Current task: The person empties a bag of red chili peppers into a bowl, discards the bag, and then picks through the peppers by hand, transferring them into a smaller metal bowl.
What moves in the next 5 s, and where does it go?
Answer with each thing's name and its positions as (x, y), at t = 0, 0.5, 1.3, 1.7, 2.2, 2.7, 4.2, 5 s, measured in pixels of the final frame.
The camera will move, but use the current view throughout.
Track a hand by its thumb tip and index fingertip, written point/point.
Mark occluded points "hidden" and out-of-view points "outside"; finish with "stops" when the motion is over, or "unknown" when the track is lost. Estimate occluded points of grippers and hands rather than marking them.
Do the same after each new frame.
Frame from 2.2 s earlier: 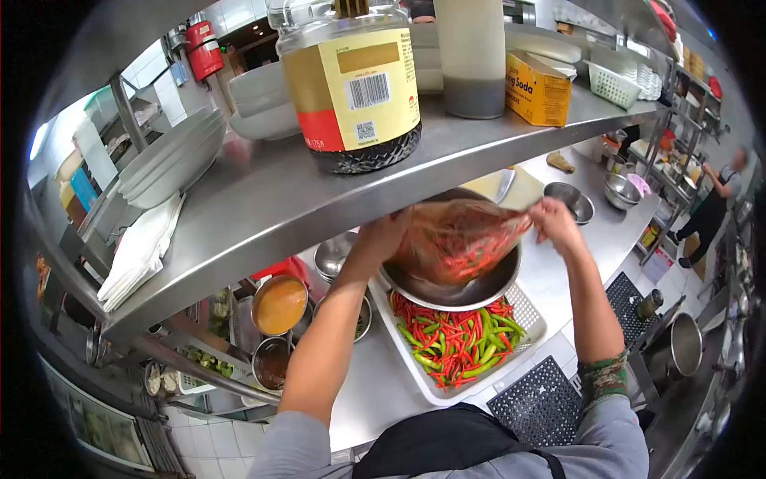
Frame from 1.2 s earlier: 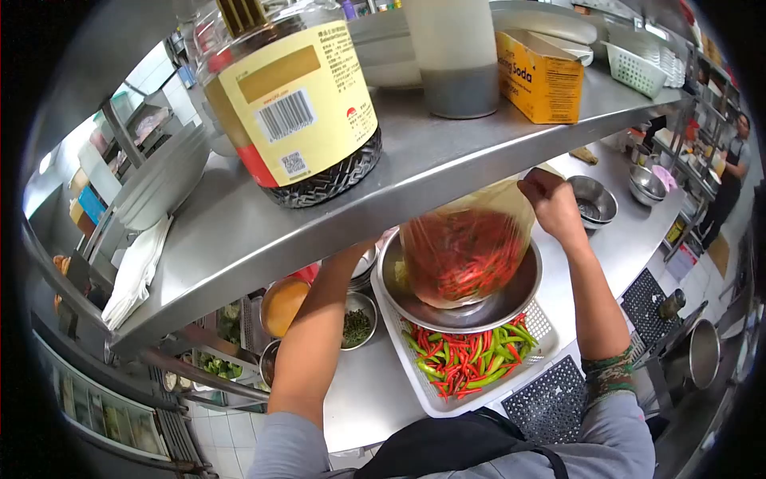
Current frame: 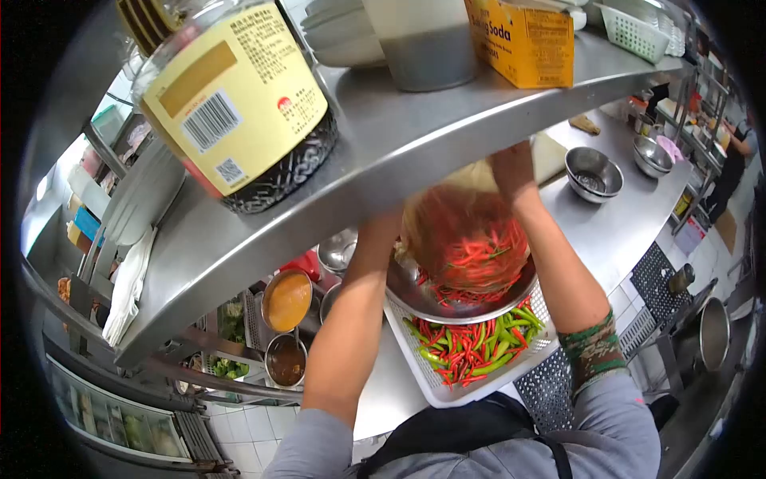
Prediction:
yellowish translucent plastic bag: (464, 230) (449, 232) (466, 195) (474, 185) (420, 211) (330, 345) hidden hidden
left hand: (401, 166)/(406, 170) (398, 186)/(390, 178) (454, 172)/(442, 161) (428, 212)/(418, 181) (430, 192)/(433, 176) (320, 348)/(314, 309) unknown
right hand: (488, 128)/(483, 128) (460, 129)/(460, 118) (461, 185)/(461, 153) (491, 155)/(485, 143) (440, 187)/(445, 176) (353, 346)/(325, 330) unknown

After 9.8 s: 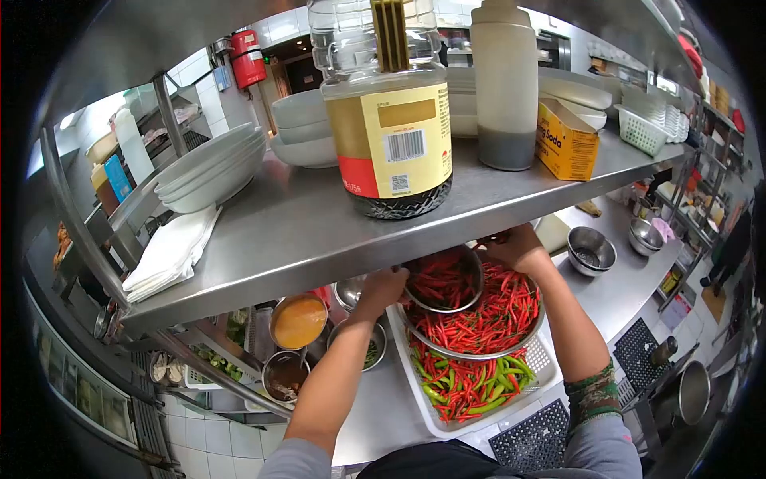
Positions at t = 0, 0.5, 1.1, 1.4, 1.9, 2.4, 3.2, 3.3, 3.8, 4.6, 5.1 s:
small metal bowl of red chilies: (443, 278) (458, 281) (332, 402) (351, 423) (342, 422) (349, 417) stops
small bunch of red chili peppers: hidden hidden hidden hidden hidden hidden (344, 441) (338, 440) (326, 446) (312, 463) (307, 452)
left hand: (405, 273)/(402, 275) (428, 275)/(429, 279) (298, 404)/(297, 408) (323, 427)/(322, 431) (339, 450)/(311, 412) (366, 441)/(362, 402) (344, 441)/(350, 448) (339, 444)/(350, 442) (328, 448)/(342, 434) (319, 461)/(325, 464) (317, 450)/(320, 449)
right hand: (488, 249)/(485, 231) (463, 286)/(452, 255) (514, 320)/(513, 317) (377, 302)/(369, 265) (365, 430)/(367, 415) (371, 417)/(372, 411) (346, 436)/(345, 434) (341, 438)/(340, 437) (329, 443)/(329, 442) (346, 405)/(346, 396) (343, 418)/(344, 413)

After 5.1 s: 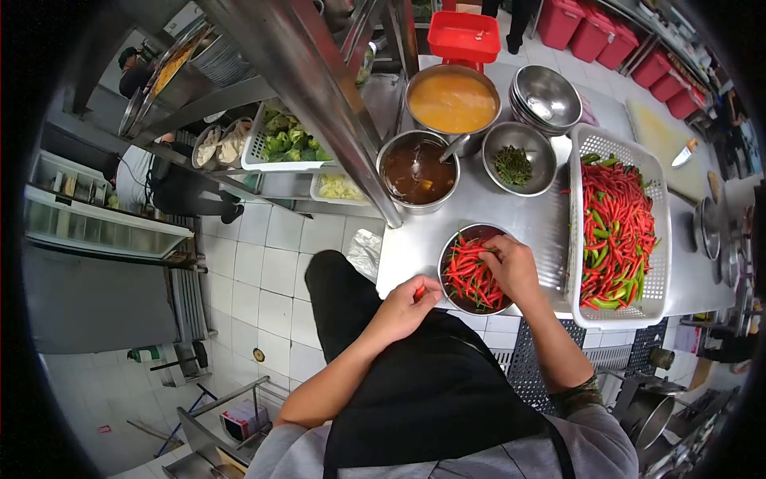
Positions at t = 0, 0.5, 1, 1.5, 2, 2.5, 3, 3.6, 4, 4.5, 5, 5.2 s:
small bunch of red chili peppers: (419, 292) (427, 263) (434, 266) (442, 270) (440, 275) (438, 279) (434, 269) (464, 282) (445, 282) (443, 278) (466, 282) (450, 291)
left hand: (437, 294)/(436, 290) (444, 260)/(433, 254) (476, 272)/(469, 295) (457, 263)/(459, 272) (474, 260)/(470, 271) (453, 254)/(464, 266) (448, 244)/(454, 255) (474, 261)/(466, 282) (458, 258)/(464, 273) (459, 249)/(465, 264) (474, 264)/(473, 282) (466, 265)/(465, 286)
right hand: (485, 255)/(488, 247) (508, 284)/(509, 277) (492, 278)/(495, 277) (492, 253)/(494, 247) (487, 276)/(489, 271) (493, 239)/(500, 240) (496, 244)/(500, 244) (485, 267)/(490, 272) (504, 261)/(507, 254) (501, 251)/(507, 252) (489, 271)/(497, 269) (501, 256)/(506, 252)

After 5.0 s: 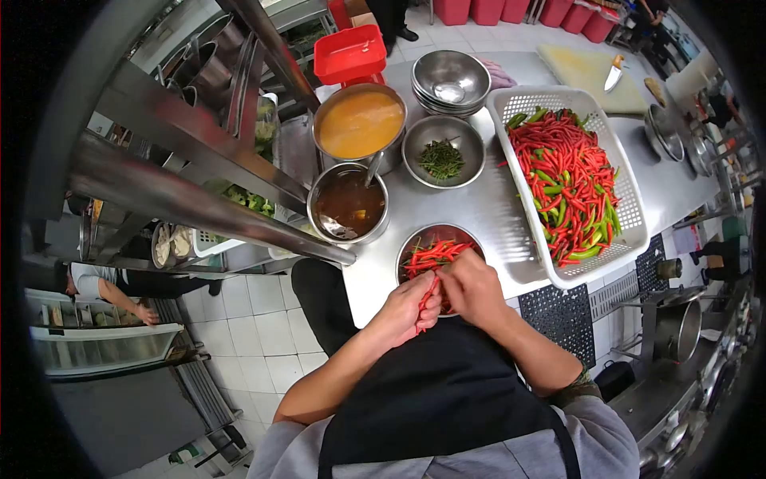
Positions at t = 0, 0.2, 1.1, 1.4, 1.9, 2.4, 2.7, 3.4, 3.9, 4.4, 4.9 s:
small bunch of red chili peppers: (426, 296) (413, 310) (397, 287) (425, 303) (407, 307) (387, 308) (409, 304) (409, 312) (426, 313) (413, 306) (397, 305)
left hand: (428, 275)/(433, 293) (419, 280)/(425, 300) (400, 267)/(409, 278) (431, 282)/(439, 294) (413, 280)/(418, 295) (379, 278)/(401, 295) (409, 267)/(424, 286) (416, 272)/(427, 286) (444, 294)/(446, 306) (434, 285)/(440, 293) (407, 276)/(418, 282)
right hand: (444, 277)/(450, 273) (453, 256)/(458, 250) (443, 243)/(447, 242) (440, 278)/(447, 284) (437, 269)/(439, 264) (424, 257)/(427, 257) (435, 272)/(441, 272) (457, 269)/(462, 261) (450, 286)/(454, 288) (439, 272)/(446, 273) (437, 252)/(440, 246)

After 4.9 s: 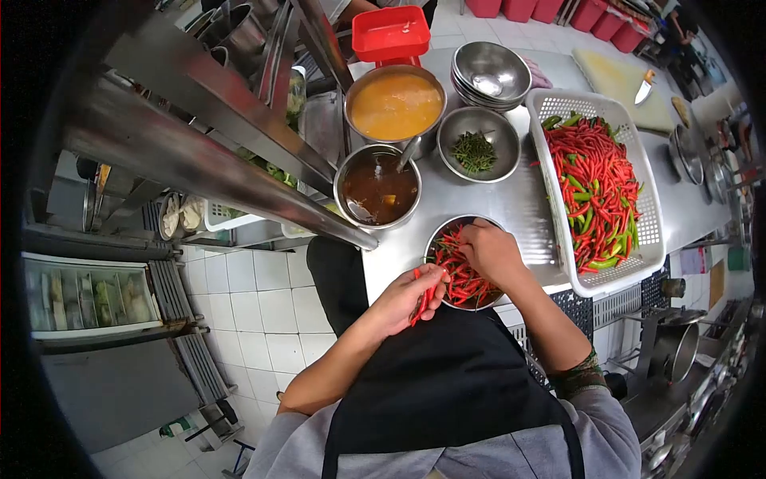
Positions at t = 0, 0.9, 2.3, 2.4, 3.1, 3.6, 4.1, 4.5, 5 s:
small bunch of red chili peppers: (424, 298) (461, 299) (442, 296) (448, 302) (443, 304) (453, 298) (470, 231) hidden hidden
left hand: (436, 269)/(447, 276) (475, 280)/(471, 293) (456, 273)/(461, 280) (464, 283)/(467, 292) (464, 280)/(466, 296) (474, 268)/(477, 285) (481, 200)/(487, 207) (618, 147)/(613, 150) unknown
right hand: (466, 247)/(470, 241) (479, 285)/(480, 279) (466, 305)/(464, 294) (477, 295)/(475, 281) (475, 288)/(482, 281) (498, 275)/(500, 275) (490, 295)/(490, 279) (495, 307)/(494, 294) unknown

